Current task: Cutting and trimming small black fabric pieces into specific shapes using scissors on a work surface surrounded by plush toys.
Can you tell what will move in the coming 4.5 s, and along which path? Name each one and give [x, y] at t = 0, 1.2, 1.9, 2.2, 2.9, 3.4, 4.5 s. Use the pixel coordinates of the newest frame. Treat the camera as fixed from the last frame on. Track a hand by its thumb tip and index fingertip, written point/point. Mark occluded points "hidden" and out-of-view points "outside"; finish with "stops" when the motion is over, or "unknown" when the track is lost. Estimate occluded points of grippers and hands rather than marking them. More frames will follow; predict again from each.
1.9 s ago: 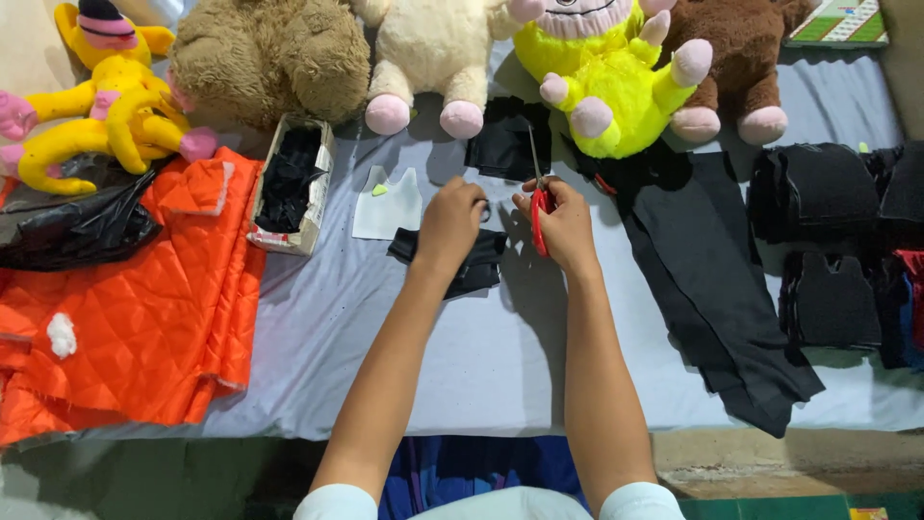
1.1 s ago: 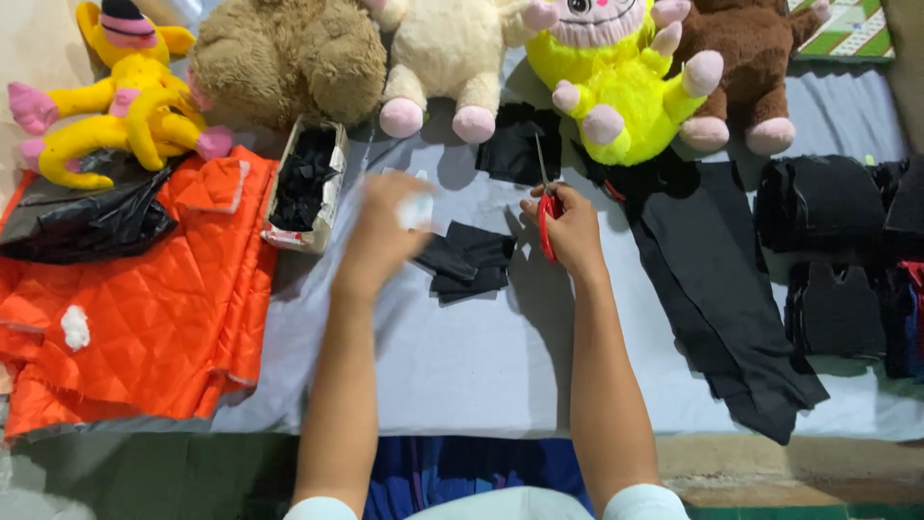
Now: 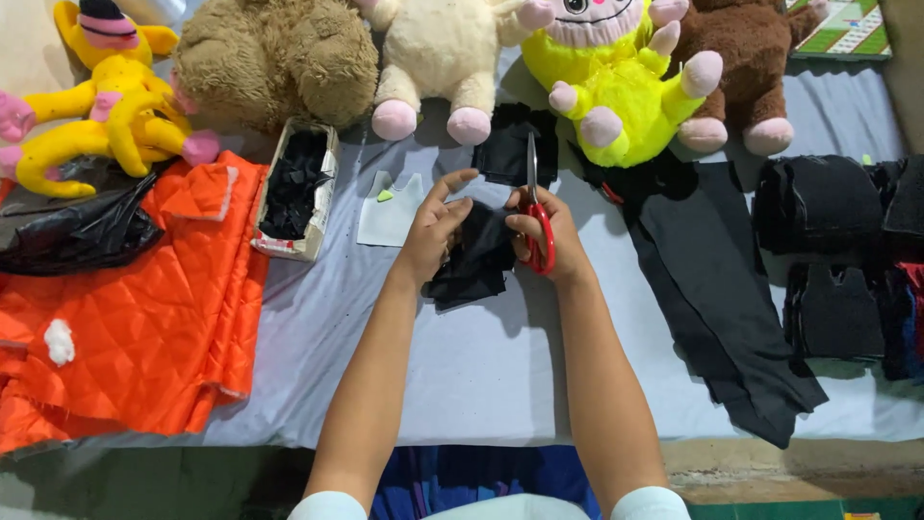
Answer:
small black fabric piece: [484, 235] [479, 219] [485, 245] [483, 243] [485, 243] [483, 250] [499, 223]
left hand: [463, 202]/[469, 181] [473, 211]/[464, 162] [473, 214]/[466, 173] [467, 206]/[471, 171] [453, 205]/[461, 176] [473, 214]/[482, 183] [480, 207]/[474, 166]
right hand: [507, 218]/[508, 202] [508, 218]/[504, 187] [501, 224]/[506, 209] [504, 219]/[508, 208] [512, 214]/[515, 210] [508, 224]/[509, 216] [520, 212]/[526, 206]

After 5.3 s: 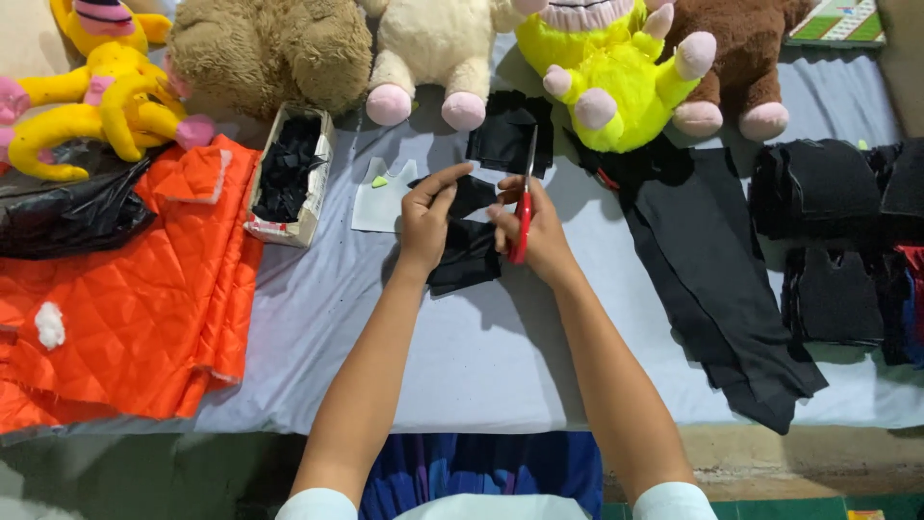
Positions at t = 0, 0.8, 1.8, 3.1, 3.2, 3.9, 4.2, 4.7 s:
red-handled scissors: [524, 201] [498, 233] [520, 237] [511, 237] stops
small black fabric piece: [462, 195] [440, 169] [450, 182] [460, 183] [460, 183] [452, 181] stops
left hand: [452, 182]/[466, 160] [456, 184]/[424, 127] [464, 198]/[445, 136] [471, 209]/[452, 140] [472, 207]/[453, 138] [469, 204]/[446, 136] stops
right hand: [490, 208]/[499, 184] [485, 250]/[460, 225] [514, 261]/[482, 231] [498, 246]/[474, 232] stops

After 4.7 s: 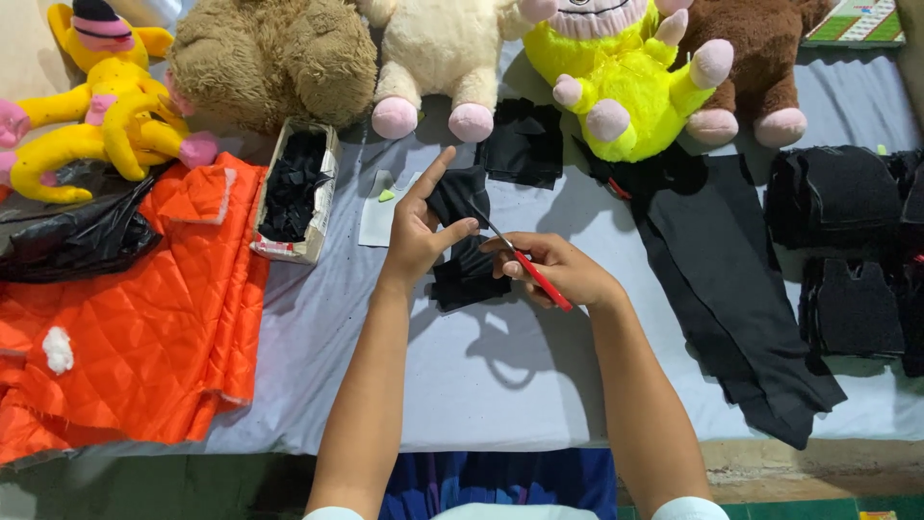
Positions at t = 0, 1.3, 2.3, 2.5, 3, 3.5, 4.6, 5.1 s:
red-handled scissors: [518, 254] [522, 253] [521, 252] [520, 249] [515, 247] [514, 246] [522, 234] [555, 218]
small black fabric piece: [459, 196] [461, 194] [477, 209] [476, 208] [469, 201] [468, 199] [470, 201] [502, 223]
left hand: [476, 222]/[450, 150] [470, 223]/[443, 150] [498, 237]/[472, 157] [498, 236]/[470, 156] [494, 229]/[459, 152] [493, 225]/[450, 148] [491, 227]/[451, 152] [519, 247]/[499, 168]
right hand: [503, 268]/[483, 247] [509, 259]/[484, 257] [497, 255]/[499, 271] [497, 253]/[501, 270] [494, 248]/[494, 261] [490, 247]/[491, 259] [522, 227]/[483, 229] [525, 219]/[523, 209]

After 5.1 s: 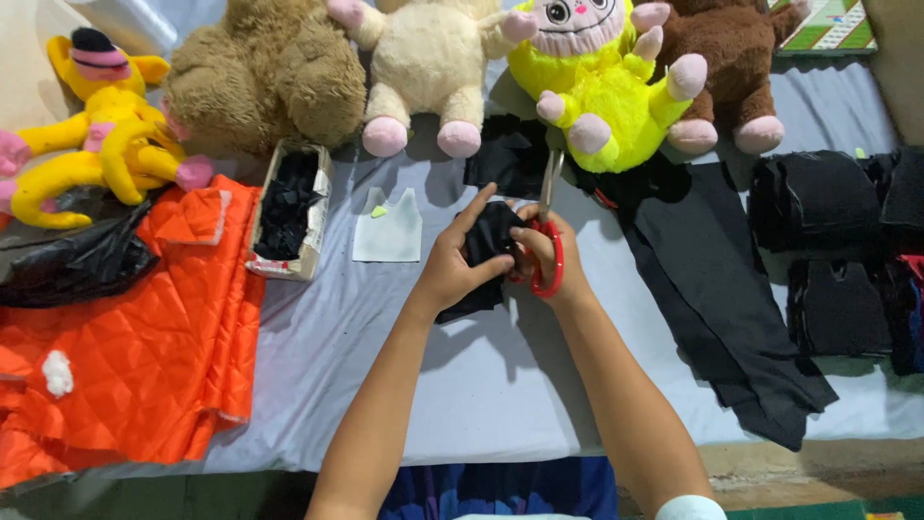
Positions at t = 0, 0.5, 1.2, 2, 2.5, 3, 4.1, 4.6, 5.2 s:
red-handled scissors: [544, 228] [527, 228] [534, 226] [529, 243] [513, 255] [504, 251] stops
small black fabric piece: [492, 235] [492, 239] [487, 237] [459, 239] [464, 231] [468, 230] [467, 244] stops
left hand: [509, 259]/[487, 182] [506, 250]/[502, 247] [498, 247]/[482, 220] [468, 221]/[459, 189] [477, 228]/[467, 189] [486, 229]/[471, 186] [468, 216]/[451, 179] [464, 216]/[447, 179] [461, 215]/[445, 174]
right hand: [515, 230]/[513, 221] [515, 241]/[500, 226] [513, 240]/[506, 222] [505, 244]/[492, 251] [489, 265]/[488, 269] [480, 258]/[484, 265] [483, 255]/[484, 268] stops

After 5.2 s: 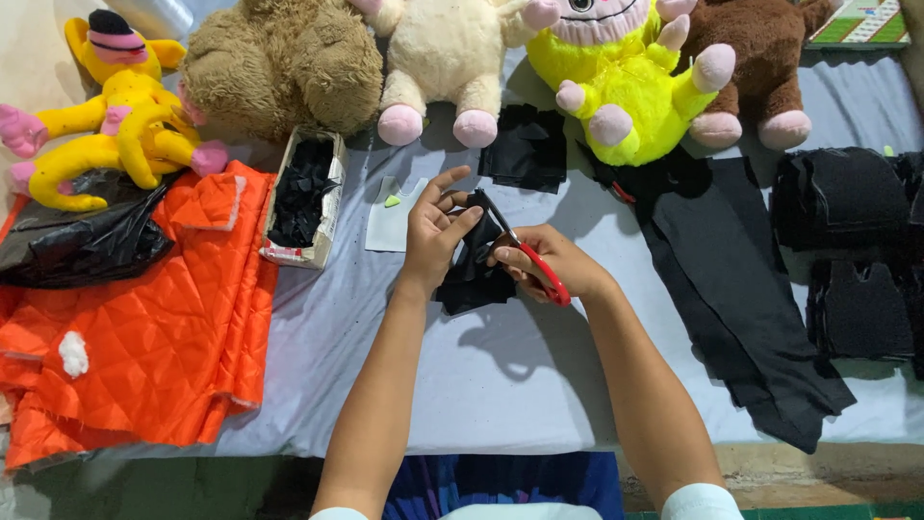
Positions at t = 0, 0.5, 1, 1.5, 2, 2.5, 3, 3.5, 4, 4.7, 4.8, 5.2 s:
red-handled scissors: [521, 247] [551, 221] [574, 205] [565, 207] [543, 212] [530, 233] [554, 259] stops
small black fabric piece: [475, 240] [475, 248] [463, 346] [463, 346] [463, 346] [465, 342] [494, 252] [478, 264] [494, 246] [505, 233] [507, 231] [540, 231]
left hand: [475, 206]/[460, 164] [477, 217]/[472, 174] [478, 213]/[481, 199] [435, 192]/[437, 194] [507, 287]/[494, 274] [473, 308]/[468, 306] [476, 230]/[481, 230] [452, 214]/[457, 221] [467, 204]/[478, 204] [477, 206]/[483, 200] [477, 208]/[485, 200] [469, 204]/[474, 189]
right hand: [497, 254]/[498, 268] [522, 219]/[519, 229] [539, 196]/[539, 202] [532, 199]/[531, 202] [531, 220]/[532, 190] [529, 247]/[526, 222] [530, 209]/[499, 226] [504, 231]/[495, 222] [517, 218]/[516, 220] [532, 198]/[526, 194] [533, 198]/[527, 194] [553, 196]/[545, 187]

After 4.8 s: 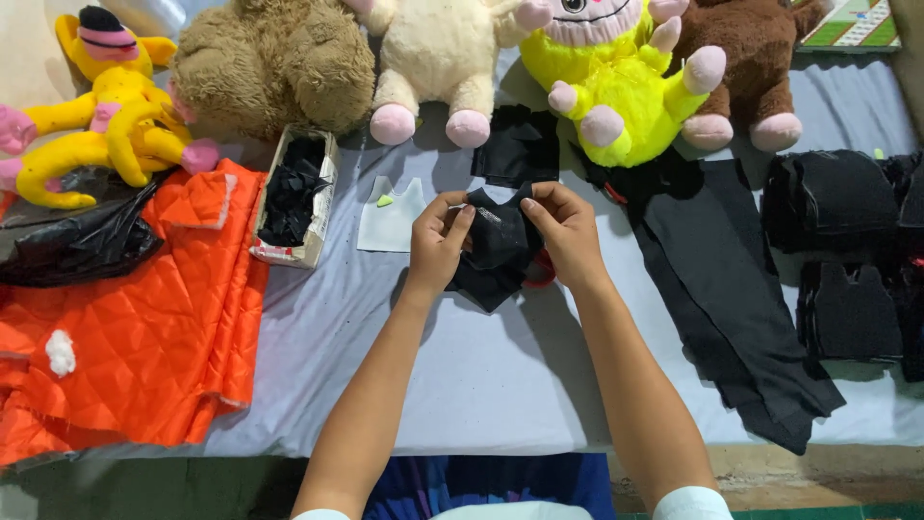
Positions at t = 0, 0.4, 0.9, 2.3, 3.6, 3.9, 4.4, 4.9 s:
red-handled scissors: [539, 266] [539, 266] [539, 266] [539, 266] [539, 266] [539, 266] [517, 258] [559, 275]
small black fabric piece: [498, 231] [531, 232] [505, 154] [513, 151] stops
long black fabric piece: [484, 289] [484, 289] [484, 289] [469, 277] [487, 313] [480, 303] [468, 290] [454, 304]
left hand: [468, 208]/[477, 200] [460, 204]/[465, 189] [440, 196]/[445, 185] [485, 257]/[470, 242] [470, 305]/[519, 285] [500, 258]/[504, 253] [478, 232]/[478, 222] [441, 250]/[422, 268]
right hand: [524, 199]/[519, 195] [544, 197]/[537, 187] [524, 123]/[514, 116] [535, 165]/[535, 156] [514, 248]/[513, 235] [505, 233]/[503, 226] [522, 246]/[523, 234] [525, 272]/[514, 256]

